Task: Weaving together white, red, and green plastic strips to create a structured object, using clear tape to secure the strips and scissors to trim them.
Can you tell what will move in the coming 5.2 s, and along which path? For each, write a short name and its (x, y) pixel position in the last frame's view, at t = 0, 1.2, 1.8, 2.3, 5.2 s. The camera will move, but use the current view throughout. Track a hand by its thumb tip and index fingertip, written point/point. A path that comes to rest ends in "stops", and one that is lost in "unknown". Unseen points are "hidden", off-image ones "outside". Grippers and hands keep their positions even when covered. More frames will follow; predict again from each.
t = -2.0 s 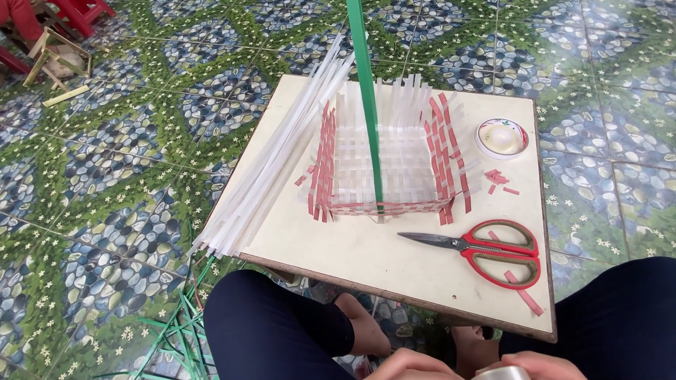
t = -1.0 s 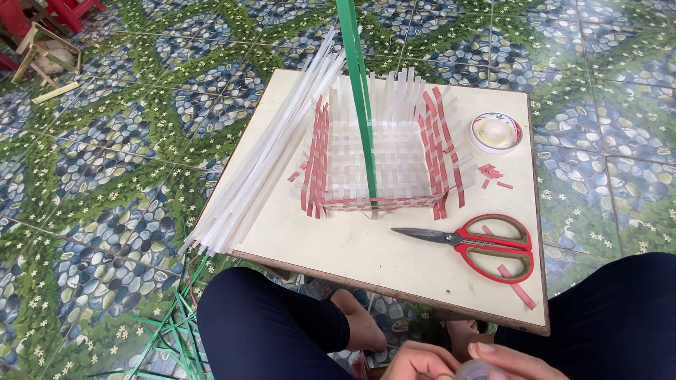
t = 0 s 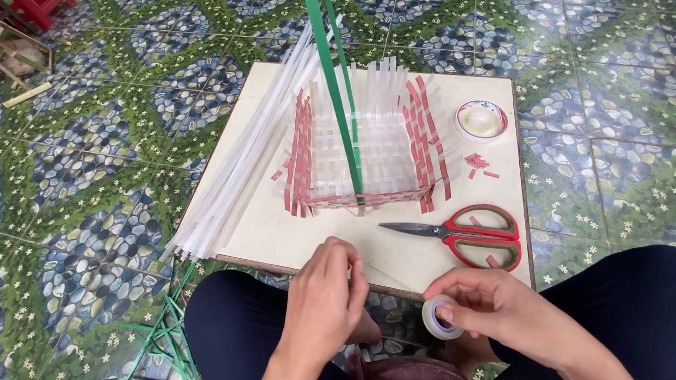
red-handled scissors: (452, 232) (488, 229) (455, 260) (460, 257) (484, 250)
roll of clear tape: (443, 317) (418, 269) stops
left hand: (357, 265)/(352, 266) (319, 244)/(329, 244) (326, 242)/(333, 243) (327, 236)/(332, 240) (303, 265)/(309, 282)
right hand: (434, 309)/(423, 309) (530, 241)/(523, 218) (462, 275)/(496, 249) (472, 274)/(489, 245) (499, 265)/(495, 232)

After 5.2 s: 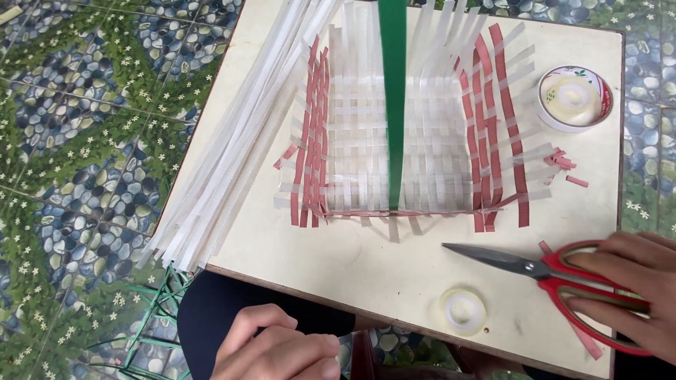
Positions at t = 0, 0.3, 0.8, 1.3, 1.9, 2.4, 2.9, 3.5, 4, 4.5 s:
red-handled scissors: (549, 274) (505, 257) stops
piece of clear tape: (345, 354) outside outside outside (457, 315) (418, 259) (415, 255) (409, 228) (408, 229) hidden
left hand: (323, 342)/(331, 366) (340, 379)/outside outside outside (378, 370)/(416, 376) (384, 301)/(407, 296) (377, 313)/(396, 290) (404, 265)/(377, 248) (399, 261)/(398, 237) (400, 251)/(397, 219)
right hand: (571, 301)/(572, 257) (539, 277)/(527, 242) outside outside (487, 263)/(513, 280) (434, 219)/(456, 222) (431, 224)/(455, 223) (432, 220)/(456, 217) (421, 216)/(453, 217) (415, 201)/(418, 213)

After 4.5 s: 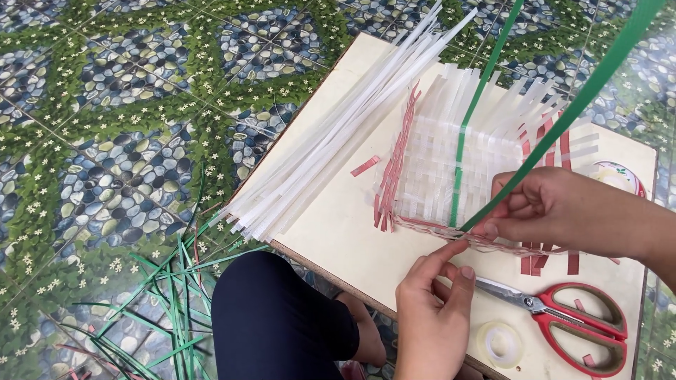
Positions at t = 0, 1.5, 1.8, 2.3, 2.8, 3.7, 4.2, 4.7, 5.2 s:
woven plastic strip basket: (468, 167) (468, 167) (468, 168) (469, 167) (472, 165) (480, 164) stops
left hand: (468, 267)/(468, 240) (471, 248)/(476, 253) (467, 243)/(474, 256) (466, 237)/(472, 260) (472, 249)/(459, 275) (480, 237)/(469, 242) (474, 237)/(469, 248) (470, 238)/(471, 244) (477, 239)/(470, 244)
right hand: (489, 229)/(485, 241) (473, 224)/(487, 221) (474, 219)/(483, 220) (475, 215)/(483, 216) (470, 228)/(490, 224) (475, 219)/(495, 218) (484, 239)/(487, 235) (471, 240)/(479, 238) (502, 221)/(464, 201)

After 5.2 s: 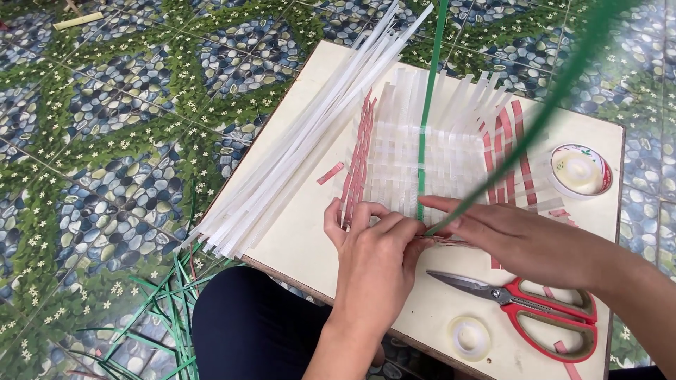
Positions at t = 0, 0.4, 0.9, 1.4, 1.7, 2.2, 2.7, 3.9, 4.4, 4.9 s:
woven plastic strip basket: (432, 164) (432, 166) (431, 165) (430, 165) (430, 165) (430, 166) (428, 167) (426, 179) (438, 178) (437, 174)
left hand: (426, 238)/(419, 243) (420, 239)/(418, 247) (421, 237)/(415, 251) (422, 243)/(414, 244) (416, 244)/(413, 243) (420, 253)/(412, 240) (418, 241)/(403, 253) (360, 283)/(358, 221) (393, 249)/(384, 244) (405, 254)/(401, 234)
right hand: (446, 218)/(419, 199) (434, 248)/(438, 250) (428, 247)/(443, 253) (432, 248)/(435, 247) (428, 251)/(434, 241) (430, 256)/(436, 244) (431, 249)/(440, 248) (568, 268)/(559, 211) (505, 279)/(498, 236) (464, 254)/(466, 254)

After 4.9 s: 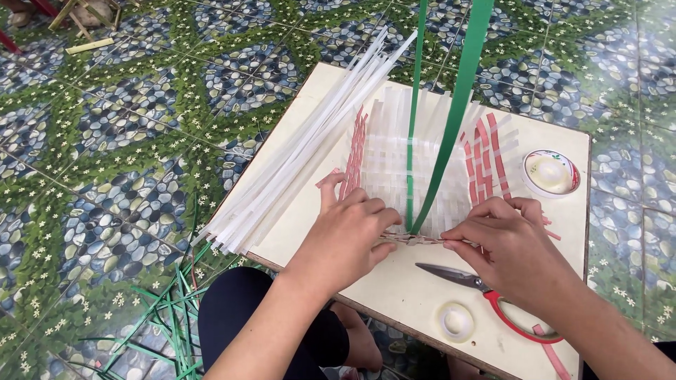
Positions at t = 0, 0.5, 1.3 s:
left hand: (395, 247)/(391, 229) (404, 244)/(394, 243) (402, 243)/(392, 246)
right hand: (449, 246)/(450, 247) (421, 246)/(421, 241) (421, 245)/(421, 246)

